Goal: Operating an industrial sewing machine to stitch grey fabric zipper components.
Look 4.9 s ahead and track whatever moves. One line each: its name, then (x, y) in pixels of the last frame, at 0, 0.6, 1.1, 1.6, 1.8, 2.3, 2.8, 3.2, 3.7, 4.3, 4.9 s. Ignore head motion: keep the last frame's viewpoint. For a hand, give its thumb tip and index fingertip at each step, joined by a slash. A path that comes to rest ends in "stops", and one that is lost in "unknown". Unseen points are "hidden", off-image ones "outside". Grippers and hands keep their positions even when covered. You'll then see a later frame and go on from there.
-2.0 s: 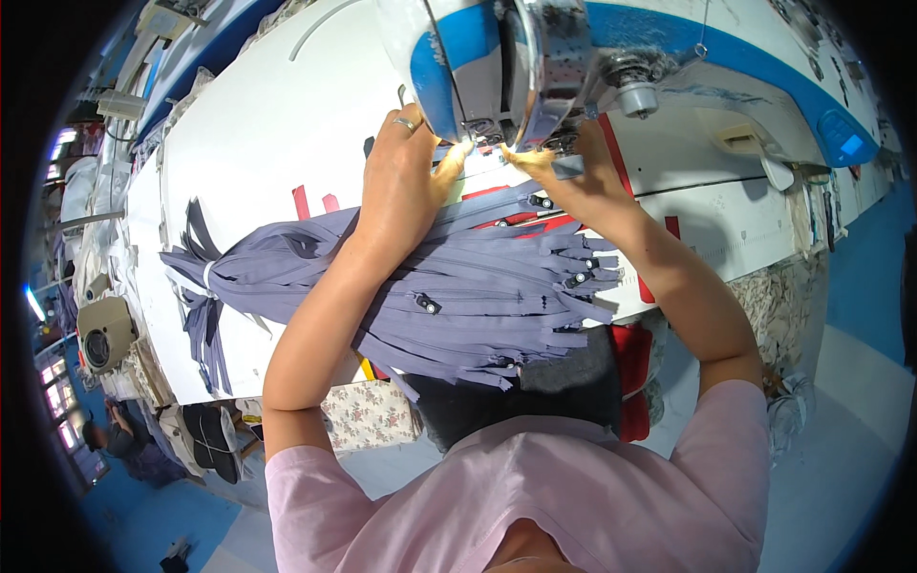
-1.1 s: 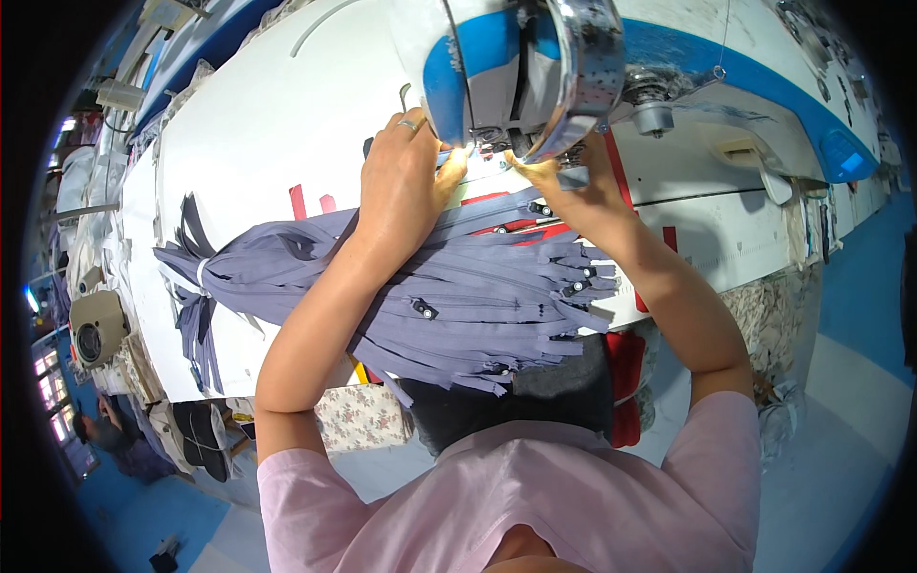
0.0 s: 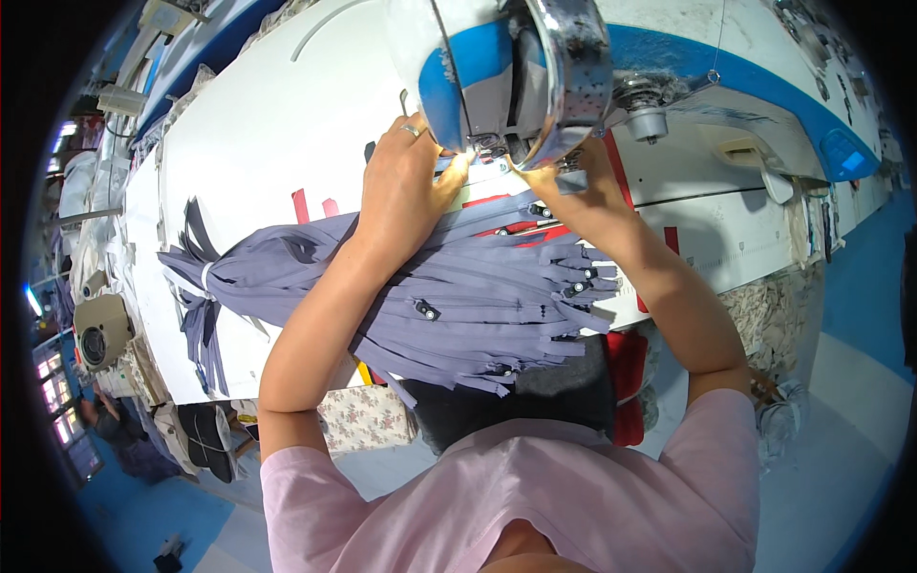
grey fabric zipper: (372, 201) (362, 210) (328, 198) (321, 171) stops
grey fabric zipper: hidden (440, 223) (440, 223) (385, 218) (381, 218) (374, 218) (374, 201) (364, 203) (358, 205) stops
left hand: (455, 167)/(442, 151) (448, 158)/(434, 153) (380, 142)/(384, 131) (514, 210)/(501, 182) (509, 208)/(495, 182) (509, 211)/(509, 200) (365, 196)/(349, 199) (487, 190)/(484, 179) (480, 186)/(482, 176) (455, 200)/(487, 178) (462, 200)/(479, 179)
right hand: (516, 166)/(517, 140) (542, 173)/(543, 154) (540, 208)/(550, 185) (541, 187)/(550, 186) (543, 186)/(541, 185) (543, 191)/(535, 189) (547, 187)/(546, 182) (524, 183)/(529, 172) (536, 187)/(550, 175) (532, 186)/(539, 145) (533, 192)/(527, 174)

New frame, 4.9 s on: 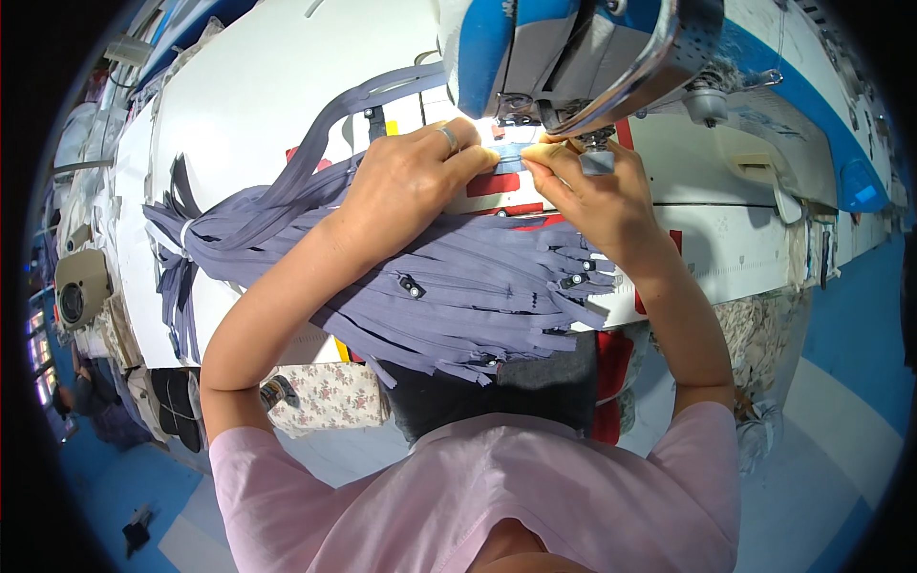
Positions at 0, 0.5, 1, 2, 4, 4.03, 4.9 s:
grey fabric zipper: (321, 127) (321, 127) (321, 127) (321, 127) (291, 99) (291, 90) (271, 121)
grey fabric zipper: (347, 170) (342, 161) (341, 160) (343, 148) (320, 187) (320, 187) (315, 88)
left hand: (465, 175)/(486, 156) (449, 154)/(472, 133) (445, 150)/(475, 129) (448, 147)/(465, 132) (305, 65)/(299, 52) (273, 53)/(263, 36) (355, 78)/(352, 83)
right hand: (539, 177)/(536, 157) (522, 142)/(528, 129) (523, 148)/(526, 131) (536, 149)/(528, 119) (536, 163)/(545, 143) (533, 163)/(543, 146) (520, 152)/(521, 150)

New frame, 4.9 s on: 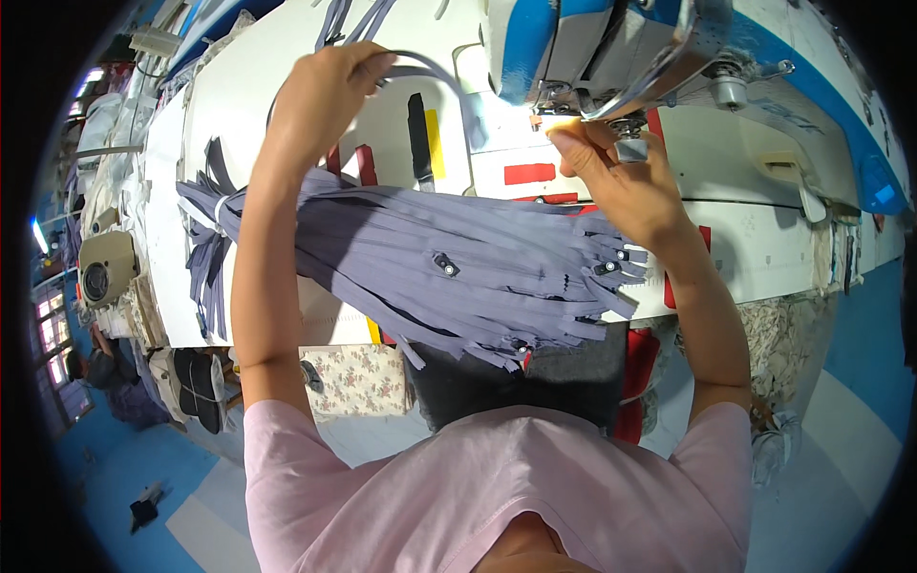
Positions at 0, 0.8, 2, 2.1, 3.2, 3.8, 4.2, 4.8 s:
grey fabric zipper: (358, 74) (385, 84) stops
grey fabric zipper: hidden (420, 199) (413, 186) (414, 184) (418, 184) (409, 160) (398, 158) (408, 162)
left hand: (397, 66)/(393, 72) (525, 195)/(510, 179) (488, 180)/(509, 168) (482, 174)/(509, 163) (471, 166)/(497, 159) (489, 155)/(502, 129) (449, 153)/(467, 133) (522, 155)/(520, 145)
right hand: (558, 143)/(559, 142) (579, 210)/(573, 190) (557, 177)/(547, 173) (557, 176)/(547, 171) (562, 162)/(552, 154) (594, 158)/(577, 140) (570, 166)/(560, 136) (595, 168)/(585, 143)

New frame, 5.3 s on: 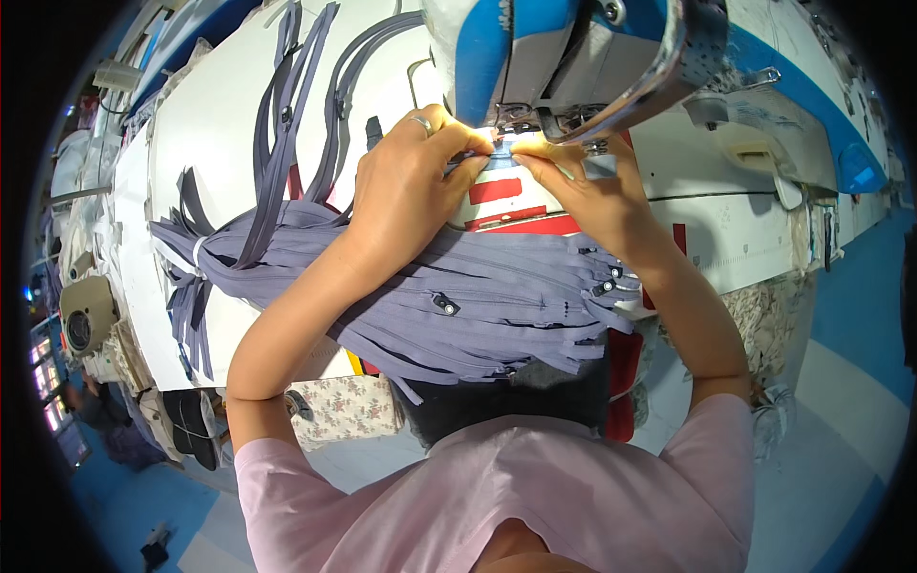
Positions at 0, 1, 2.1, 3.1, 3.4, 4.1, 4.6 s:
grey fabric zipper: (364, 192) (357, 182) (358, 179) (357, 178) (354, 181) (352, 174) (353, 172)
left hand: (482, 166)/(476, 151) (477, 143)/(456, 142) (464, 144)/(436, 147) (458, 153)/(423, 154) (452, 149)/(422, 147) (467, 147)/(457, 125) (464, 148)/(457, 127)
right hand: (534, 165)/(535, 143) (525, 160)/(529, 133) (521, 164)/(524, 144) (549, 162)/(534, 147) (555, 167)/(525, 133) (557, 182)/(530, 138) (537, 186)/(527, 136)

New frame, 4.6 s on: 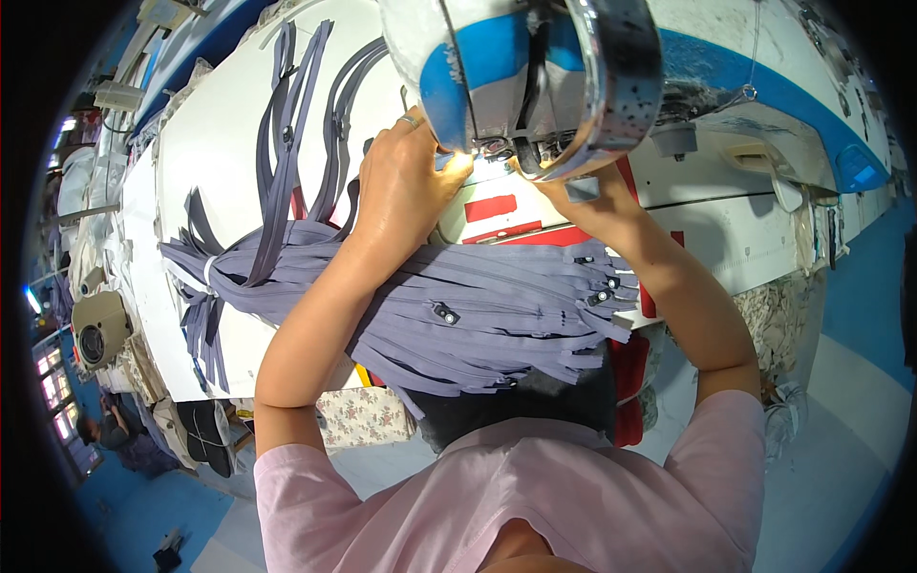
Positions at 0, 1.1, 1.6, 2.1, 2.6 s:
grey fabric zipper: (354, 192) (354, 192) (347, 192) (330, 205) (333, 198)
left hand: (461, 164)/(452, 144) (457, 167)/(446, 149) (451, 161)/(441, 149) (437, 164)/(431, 154) (432, 164)/(418, 151)
right hand: (535, 198)/(524, 148) (542, 171)/(528, 158) (520, 168)/(525, 148) (556, 162)/(540, 139) (564, 182)/(562, 170)

